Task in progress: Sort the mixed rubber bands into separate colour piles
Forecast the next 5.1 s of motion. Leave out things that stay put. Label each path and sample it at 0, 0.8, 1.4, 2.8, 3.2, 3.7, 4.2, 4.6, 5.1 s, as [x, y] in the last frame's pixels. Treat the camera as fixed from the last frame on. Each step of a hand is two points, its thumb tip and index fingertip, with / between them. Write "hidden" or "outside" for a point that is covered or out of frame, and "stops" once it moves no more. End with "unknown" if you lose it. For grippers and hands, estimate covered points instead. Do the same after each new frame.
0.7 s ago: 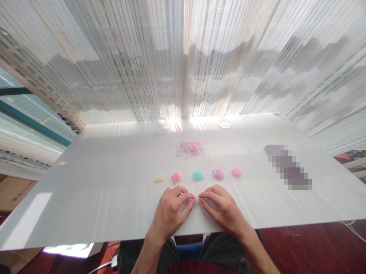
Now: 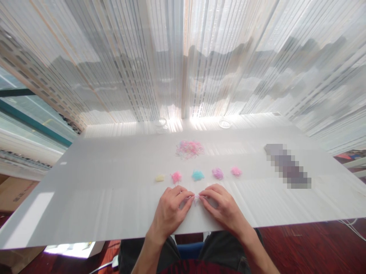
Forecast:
purple rubber band: [197, 197] [196, 197] [197, 197] [198, 198] [198, 198] [218, 181] [222, 173] hidden hidden
right hand: [203, 197]/[199, 197] [203, 197]/[199, 197] [203, 198]/[199, 199] [203, 199]/[200, 199] [204, 199]/[200, 200] [219, 182]/[217, 183] [223, 172]/[222, 173] [208, 196]/[204, 192] [204, 198]/[201, 199]

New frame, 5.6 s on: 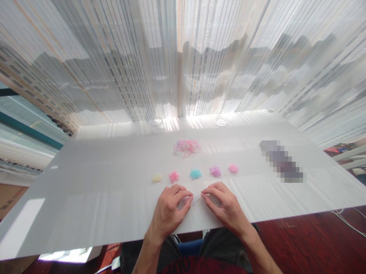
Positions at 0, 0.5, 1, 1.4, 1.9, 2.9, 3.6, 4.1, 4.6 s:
pink rubber band: [196, 196] [196, 197] [184, 186] [173, 177] hidden hidden hidden hidden hidden
left hand: [190, 196]/[193, 196] [190, 197]/[194, 197] [178, 189]/[181, 188] [171, 180]/[172, 179] [180, 189]/[182, 186] [191, 198]/[192, 196] [196, 199]/[198, 193] [196, 198]/[199, 199] [196, 200]/[199, 197]

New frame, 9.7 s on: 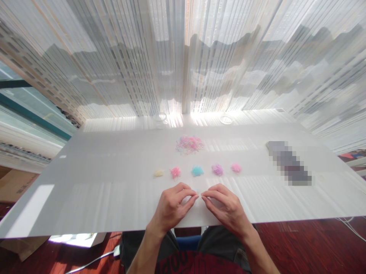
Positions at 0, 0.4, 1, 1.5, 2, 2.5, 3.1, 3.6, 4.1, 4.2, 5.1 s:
yellow rubber band: [200, 196] [175, 185] [156, 172] [159, 171] hidden hidden hidden hidden hidden hidden hidden
left hand: [195, 196]/[197, 198] [172, 185]/[174, 187] [152, 172]/[153, 172] [155, 175]/[156, 170] [183, 194]/[191, 195] [195, 194]/[199, 189] [195, 197]/[201, 194] [198, 198]/[200, 198] stops
right hand: [206, 197]/[201, 197] [205, 199]/[202, 200] [206, 197]/[203, 200] [206, 196]/[204, 200] [212, 191]/[205, 189] [207, 193]/[203, 194] [208, 194]/[206, 197] [206, 197]/[203, 197] stops

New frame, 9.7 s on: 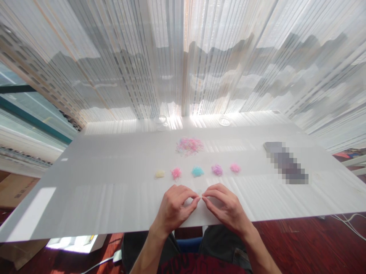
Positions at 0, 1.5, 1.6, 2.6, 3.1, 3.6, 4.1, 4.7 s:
yellow rubber band: [201, 198] [200, 194] [200, 193] [159, 173] [160, 172] hidden hidden hidden
left hand: [198, 197]/[198, 200] [195, 195]/[196, 199] [195, 194]/[196, 199] [155, 174]/[156, 174] [157, 178]/[159, 177] [195, 195]/[196, 191] [195, 196]/[198, 193] [195, 198]/[197, 198]

